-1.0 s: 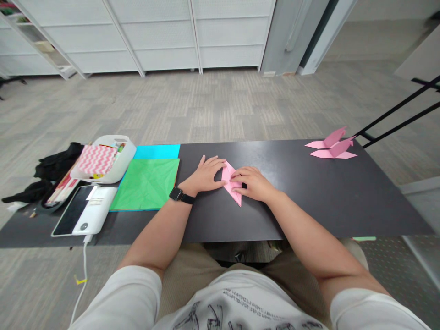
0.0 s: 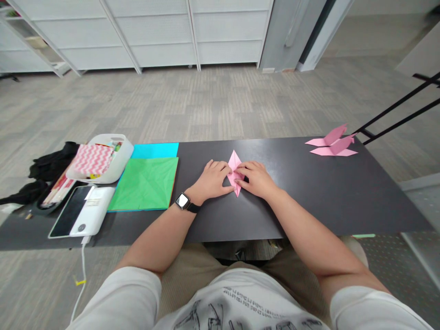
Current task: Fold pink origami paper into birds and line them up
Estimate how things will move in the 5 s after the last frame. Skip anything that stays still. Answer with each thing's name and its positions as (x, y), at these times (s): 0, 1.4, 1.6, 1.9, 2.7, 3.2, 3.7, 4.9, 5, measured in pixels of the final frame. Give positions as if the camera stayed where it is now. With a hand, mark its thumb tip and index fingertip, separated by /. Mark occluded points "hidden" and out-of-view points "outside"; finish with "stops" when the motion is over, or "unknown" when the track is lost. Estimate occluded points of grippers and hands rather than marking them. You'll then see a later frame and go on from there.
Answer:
left hand: (235, 187)/(232, 176) (238, 194)/(235, 174) (238, 187)/(234, 173) (232, 181)/(233, 172) (223, 176)/(232, 177) (232, 181)/(232, 178) stops
right hand: (236, 181)/(234, 174) (237, 181)/(233, 174) (239, 178)/(233, 174) (241, 180)/(232, 178) (245, 178)/(241, 172) (242, 178)/(240, 175) (240, 181)/(240, 182) (240, 179)/(239, 169) (242, 179)/(242, 167)

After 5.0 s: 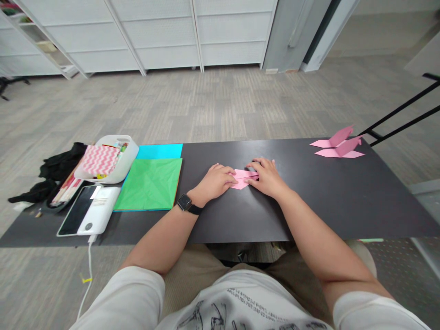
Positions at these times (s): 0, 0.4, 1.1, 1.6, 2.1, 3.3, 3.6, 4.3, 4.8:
left hand: (233, 183)/(237, 186) (229, 182)/(238, 186) (235, 191)/(240, 182) (240, 191)/(243, 180) (235, 183)/(238, 181) (236, 183)/(237, 184) (234, 181)/(235, 183) (232, 180)/(235, 182) (230, 181)/(237, 185)
right hand: (246, 180)/(245, 168) (249, 179)/(249, 168) (252, 174)/(245, 170) (247, 178)/(241, 178) (245, 180)/(239, 177) (242, 182)/(240, 183) (243, 181)/(241, 183) (242, 178)/(243, 180) (239, 179)/(237, 174)

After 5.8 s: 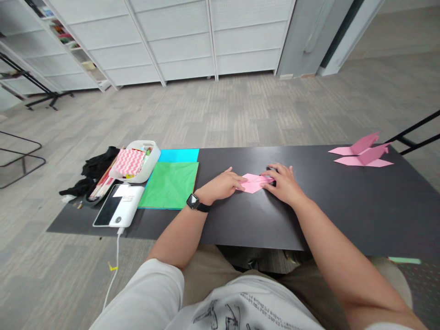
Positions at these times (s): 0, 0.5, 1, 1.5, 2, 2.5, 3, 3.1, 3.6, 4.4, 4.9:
left hand: (234, 187)/(245, 193) (234, 190)/(242, 196) (247, 188)/(250, 183) (247, 188)/(249, 187) (251, 188)/(248, 187) (255, 194)/(250, 188) (248, 187)/(252, 187) (249, 186)/(252, 187) (248, 188)/(245, 186) (251, 197)/(250, 190) (250, 195)/(249, 195)
right hand: (262, 183)/(260, 176) (261, 184)/(258, 177) (261, 185)/(258, 177) (261, 184)/(258, 177) (262, 184)/(258, 178) (264, 183)/(258, 184) (266, 187)/(260, 185) (266, 189)/(261, 186) (260, 186)/(259, 188) (259, 195)/(256, 193) (259, 193)/(260, 195)

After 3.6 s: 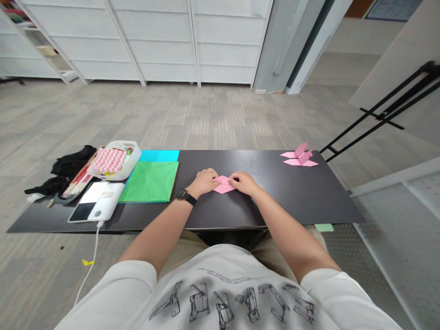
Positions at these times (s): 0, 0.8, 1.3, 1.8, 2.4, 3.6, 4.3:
left hand: (220, 182)/(218, 181) (222, 189)/(222, 184) (221, 188)/(221, 188) (221, 185)/(221, 187) (219, 184)/(221, 184) (214, 186)/(224, 187) (211, 187)/(224, 187)

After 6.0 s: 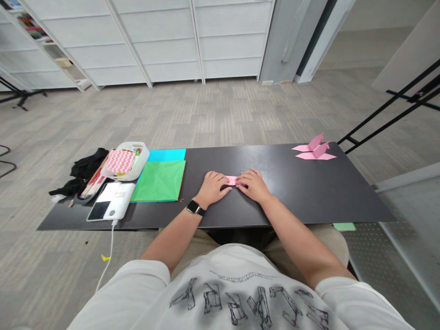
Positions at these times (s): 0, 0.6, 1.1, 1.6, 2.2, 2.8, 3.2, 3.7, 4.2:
left hand: (230, 188)/(229, 185) (229, 184)/(228, 185) (228, 183)/(228, 185) (226, 184)/(232, 186) (223, 186)/(233, 187) (220, 186)/(232, 187) (230, 188)/(232, 186) (231, 184)/(231, 185) (231, 178)/(232, 180)

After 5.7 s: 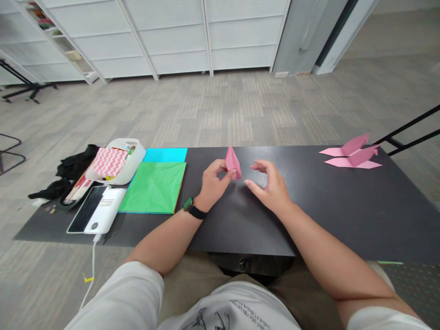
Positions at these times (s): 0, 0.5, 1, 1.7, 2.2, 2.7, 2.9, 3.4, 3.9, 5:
pink folded origami paper: (233, 164) (243, 180) (244, 186) (246, 189) (246, 187) (247, 181) (249, 178) (243, 185) stops
left hand: (235, 170)/(232, 171) (242, 180)/(240, 179) (244, 184)/(246, 179) (244, 183)/(245, 182) (246, 186)/(243, 187) (245, 180)/(240, 183) (244, 181)/(242, 180) (236, 180)/(238, 184) (238, 186)/(240, 186) (241, 198)/(243, 174)
right hand: (246, 181)/(254, 161) (249, 182)/(245, 178) (251, 183)/(244, 182) (251, 183)/(246, 181) (250, 185)/(248, 186) (249, 179)/(252, 184) (252, 178)/(250, 181) (254, 182)/(242, 183) (245, 187)/(242, 185) (244, 195)/(240, 181)

